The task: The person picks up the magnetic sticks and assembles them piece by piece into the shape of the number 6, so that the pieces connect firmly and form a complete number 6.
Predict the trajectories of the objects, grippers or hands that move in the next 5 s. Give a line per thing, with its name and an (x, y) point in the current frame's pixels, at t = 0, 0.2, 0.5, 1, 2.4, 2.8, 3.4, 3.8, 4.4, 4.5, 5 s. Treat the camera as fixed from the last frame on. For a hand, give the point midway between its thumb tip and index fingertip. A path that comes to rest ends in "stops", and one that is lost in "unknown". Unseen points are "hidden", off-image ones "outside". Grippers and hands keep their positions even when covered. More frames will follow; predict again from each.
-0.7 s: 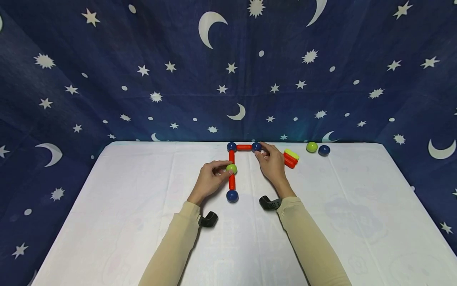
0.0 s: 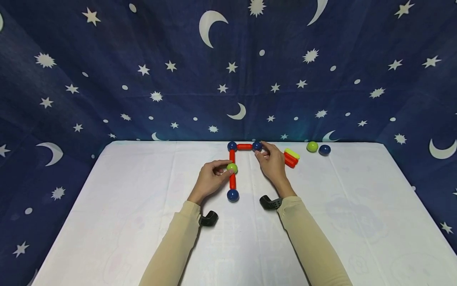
red magnetic stick: (290, 163) (290, 163) (290, 163) hidden (286, 161) (286, 162) (284, 161) (273, 165) (251, 168) (249, 168) (246, 168)
right hand: (261, 146) (261, 146) (261, 146) (276, 150) (287, 161) (287, 160) (284, 160) (272, 165) (250, 168) (249, 168) (244, 168)

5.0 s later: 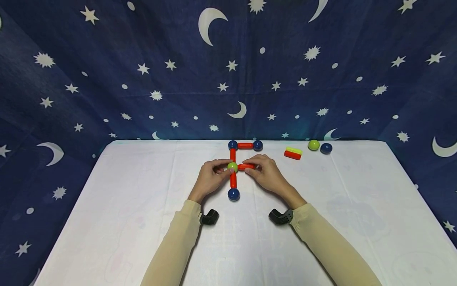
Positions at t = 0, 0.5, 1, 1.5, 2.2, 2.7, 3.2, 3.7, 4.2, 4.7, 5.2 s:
red magnetic stick: (293, 155) (293, 155) (292, 155) (292, 155) (293, 156) (292, 157) (288, 157) (273, 163) (256, 180) (250, 191) (249, 193)
right hand: (245, 167) (250, 165) (283, 156) (293, 155) (295, 156) (294, 157) (289, 157) (274, 164) (256, 182) (249, 194) (249, 195)

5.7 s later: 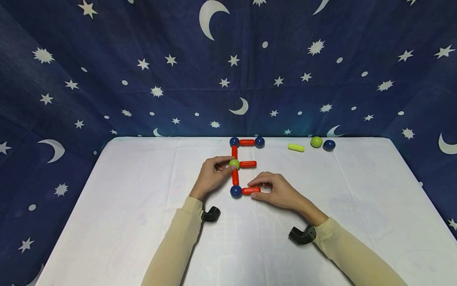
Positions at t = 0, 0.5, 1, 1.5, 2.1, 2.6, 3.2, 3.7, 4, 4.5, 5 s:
blue magnetic ball: (329, 145) (329, 145) (329, 145) (329, 145) (329, 145) (329, 145) (328, 145) (299, 146) (276, 155) (263, 164) (262, 165)
right hand: (250, 192) (265, 174) (293, 152) (316, 143) (335, 141) (333, 143) (332, 142) (302, 144) (278, 156) (264, 164) (263, 165)

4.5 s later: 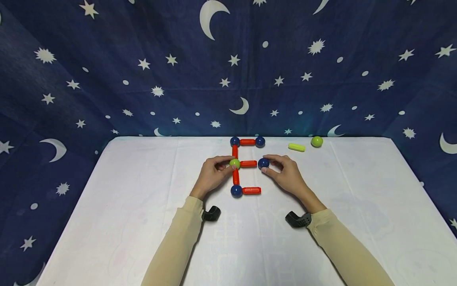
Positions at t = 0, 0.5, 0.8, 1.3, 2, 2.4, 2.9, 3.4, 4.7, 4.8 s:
yellow-green magnetic stick: (296, 147) (296, 147) (296, 147) (296, 147) (294, 149) (293, 150) (293, 149) (292, 148) (279, 163) (277, 167)
right hand: (265, 164) (263, 164) (264, 164) (281, 153) (296, 151) (297, 151) (298, 147) (297, 146) (280, 160) (278, 164)

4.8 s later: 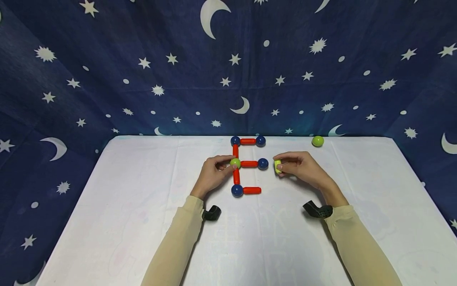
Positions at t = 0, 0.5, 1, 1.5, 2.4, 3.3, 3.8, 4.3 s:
yellow-green magnetic stick: (278, 167) (267, 177) stops
right hand: (278, 164) (266, 176) (264, 177) (264, 177) (274, 168) (322, 141) (323, 140) (315, 143)

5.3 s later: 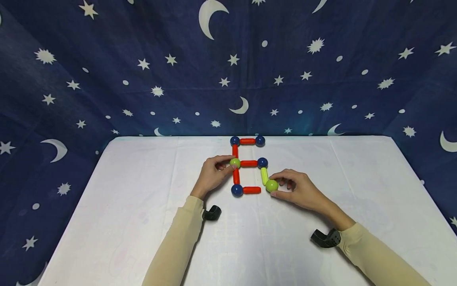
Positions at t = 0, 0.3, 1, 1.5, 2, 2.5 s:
right hand: (273, 188) (269, 193) (269, 183) (264, 161) (268, 173) (268, 190)

